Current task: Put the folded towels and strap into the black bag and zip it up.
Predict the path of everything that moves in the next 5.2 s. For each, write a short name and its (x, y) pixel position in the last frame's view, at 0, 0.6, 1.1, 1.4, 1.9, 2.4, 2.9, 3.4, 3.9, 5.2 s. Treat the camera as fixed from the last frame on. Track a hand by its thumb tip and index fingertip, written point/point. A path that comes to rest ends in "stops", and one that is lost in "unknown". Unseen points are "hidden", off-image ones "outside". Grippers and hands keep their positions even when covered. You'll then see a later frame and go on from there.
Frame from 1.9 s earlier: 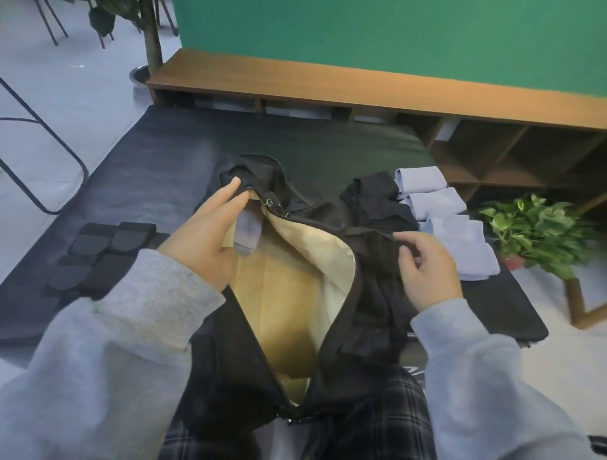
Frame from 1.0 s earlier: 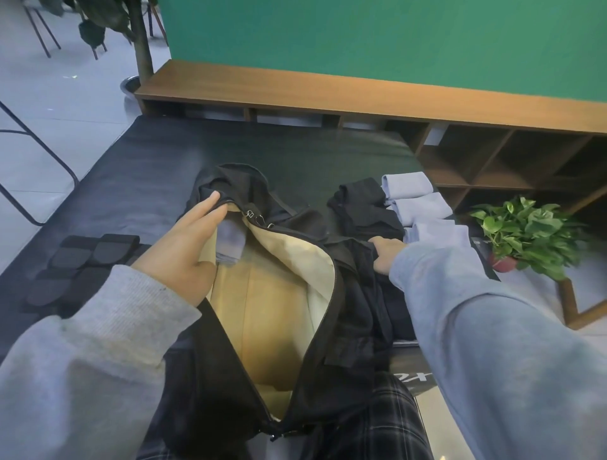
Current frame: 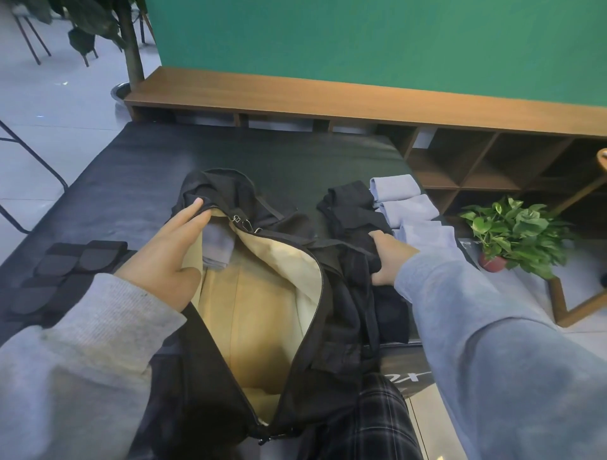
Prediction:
black duffel bag: (263, 311) (262, 311) (244, 336) (230, 333) (230, 333) (241, 321) (240, 311) (237, 315) (241, 320) (256, 322)
thick stack of folded black towels: (362, 254) (395, 208) (252, 260) (230, 257) (227, 256) (250, 290) (208, 287) (200, 293) (205, 305) (205, 305)
small folded black towel: (393, 322) (393, 322) (393, 322) (393, 322) (393, 322) (393, 322) (393, 322) (393, 322) (393, 322) (417, 304)
left hand: (182, 261)/(210, 198) (183, 261)/(208, 201) (202, 268)/(236, 228) (220, 284)/(232, 236) (227, 270)/(228, 243) (158, 266)/(180, 198) (162, 265)/(187, 197) (145, 278)/(179, 210) (156, 283)/(184, 214) (164, 288)/(192, 217)
right hand: (364, 276)/(367, 238) (378, 216)/(404, 182) (232, 277)/(255, 226) (222, 281)/(237, 243) (222, 279)/(244, 232) (253, 280)/(273, 255) (208, 294)/(226, 274) (198, 296)/(220, 281) (308, 281)/(296, 262) (417, 307)/(425, 305)

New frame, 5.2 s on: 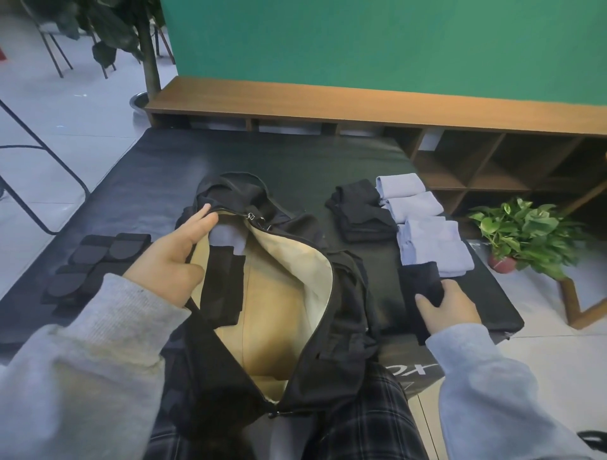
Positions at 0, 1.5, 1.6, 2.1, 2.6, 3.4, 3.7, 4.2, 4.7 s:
black duffel bag: (270, 302) (254, 299) (254, 300) (269, 292) (274, 289) (273, 288) (272, 287) (273, 287) (274, 294)
small folded black towel: (421, 292) (218, 283) (227, 280) stops
bundle of folded black towels: (367, 223) (367, 223) (367, 223) (367, 223) (356, 225) (349, 233) (349, 245) (360, 260) (361, 265)
left hand: (188, 270)/(213, 207) (180, 266)/(203, 207) (186, 267)/(208, 206) (204, 262)/(228, 205) (209, 260)/(241, 207) (207, 258)/(238, 205) (202, 257)/(234, 207) stops
right hand: (420, 295)/(429, 293) (225, 277)/(237, 267) (243, 270)/(248, 260) (359, 233)/(355, 228) (359, 236)/(366, 208) (357, 226)/(359, 214) (354, 235)/(357, 233) (357, 265)/(368, 248) (363, 267)/(372, 261)

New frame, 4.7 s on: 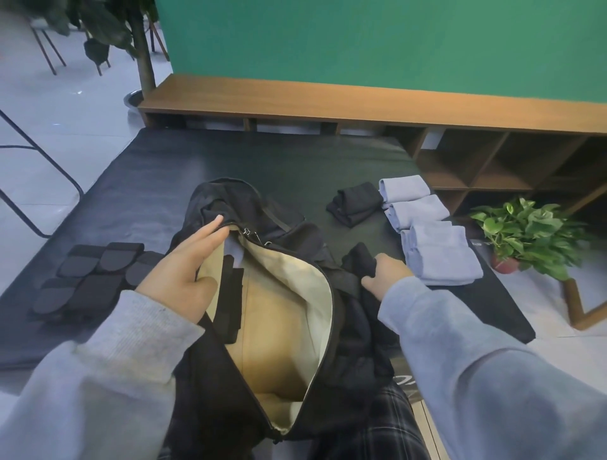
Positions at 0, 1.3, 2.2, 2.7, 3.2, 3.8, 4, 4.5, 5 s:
black duffel bag: (275, 313) (253, 327) (261, 330) (263, 315) (263, 317) (255, 313) (254, 313) (251, 313) (248, 309)
bundle of folded black towels: (365, 273) (255, 293) (260, 288) (261, 279) (261, 270) (264, 258) (265, 253) (271, 255) (265, 253)
left hand: (199, 273)/(230, 216) (172, 283)/(204, 220) (181, 282)/(206, 217) (192, 263)/(214, 191) (198, 270)/(208, 202) (203, 272)/(221, 203) (202, 272)/(222, 201) (205, 270)/(222, 197) (193, 271)/(216, 198)
right hand: (367, 275)/(377, 269) (257, 295)/(264, 264) (257, 286)/(284, 235) (219, 298)/(242, 251) (259, 276)/(272, 265) (270, 261)/(297, 246) (258, 269)/(299, 239) (259, 306)/(254, 260) (270, 276)/(267, 258)

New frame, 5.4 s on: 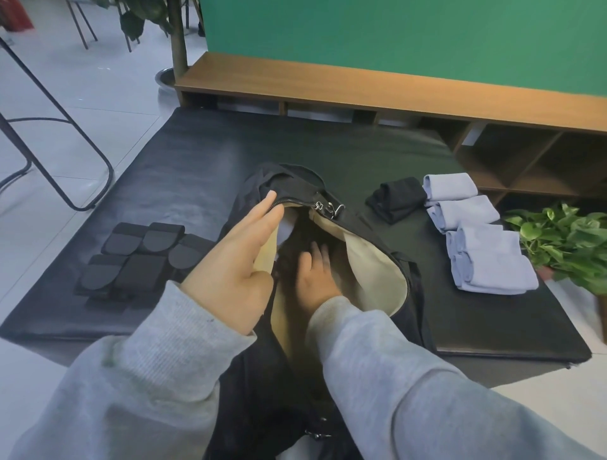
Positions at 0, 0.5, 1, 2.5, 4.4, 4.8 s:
black duffel bag: (306, 306) (307, 302) (308, 302) (325, 278) (346, 259) (346, 263)
bundle of folded black towels: (305, 243) (304, 239) (325, 223) stops
folded black towels: (396, 198) (396, 198) (396, 198) hidden (397, 188) (406, 177)
left hand: (256, 265)/(285, 190) (256, 269)/(301, 207) (246, 265)/(291, 200) (216, 197)/(243, 132) (272, 221)/(306, 158) (271, 218)/(303, 156)
right hand: (310, 271)/(302, 254) (293, 267)/(280, 233) (311, 269)/(297, 252) (415, 192)/(398, 156) (383, 199)/(380, 194) (405, 190)/(396, 179)

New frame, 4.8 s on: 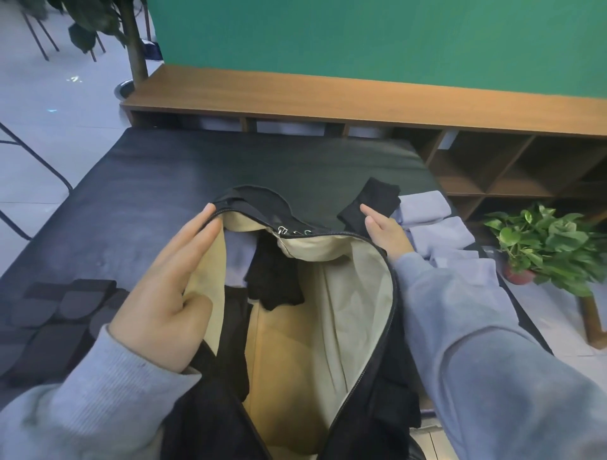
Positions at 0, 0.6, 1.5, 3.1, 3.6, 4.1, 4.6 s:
black duffel bag: (289, 337) (289, 374) (289, 374) (287, 335) (285, 333) (285, 334) (283, 339)
folded black towels: (371, 206) (375, 202) (356, 309) (305, 288) (314, 278) (309, 274) (303, 272)
left hand: (189, 295)/(224, 216) (196, 316)/(254, 248) (367, 357)/(285, 231) (287, 304)/(307, 284) (322, 293)/(329, 262) (318, 323)/(326, 293) (321, 336)/(331, 304)
right hand: (370, 219)/(362, 206) (368, 224)/(355, 192) (357, 318)/(353, 307) (348, 256)/(353, 213) (357, 256)/(357, 221) (358, 260)/(364, 212) (385, 284)/(376, 255)

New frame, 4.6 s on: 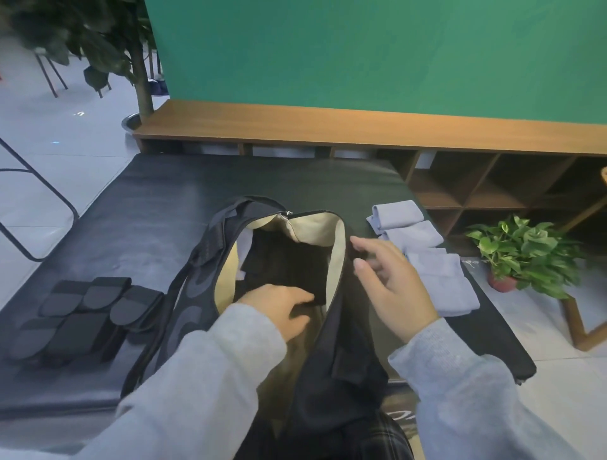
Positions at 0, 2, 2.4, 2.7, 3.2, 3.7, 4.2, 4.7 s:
black duffel bag: (275, 321) (275, 321) (275, 321) (275, 321) (275, 321) (275, 325) (274, 328) (268, 331)
folded light blue towels: (448, 295) hidden (431, 316) (421, 331) (414, 350) (415, 356) (427, 342) (341, 312)
left hand: (307, 312)/(316, 288) (297, 334)/(311, 315) (298, 334)/(316, 312) (256, 349)/(287, 316) (267, 340)/(247, 286) (235, 333)/(205, 283) (226, 393)/(225, 309) (235, 386)/(227, 306)

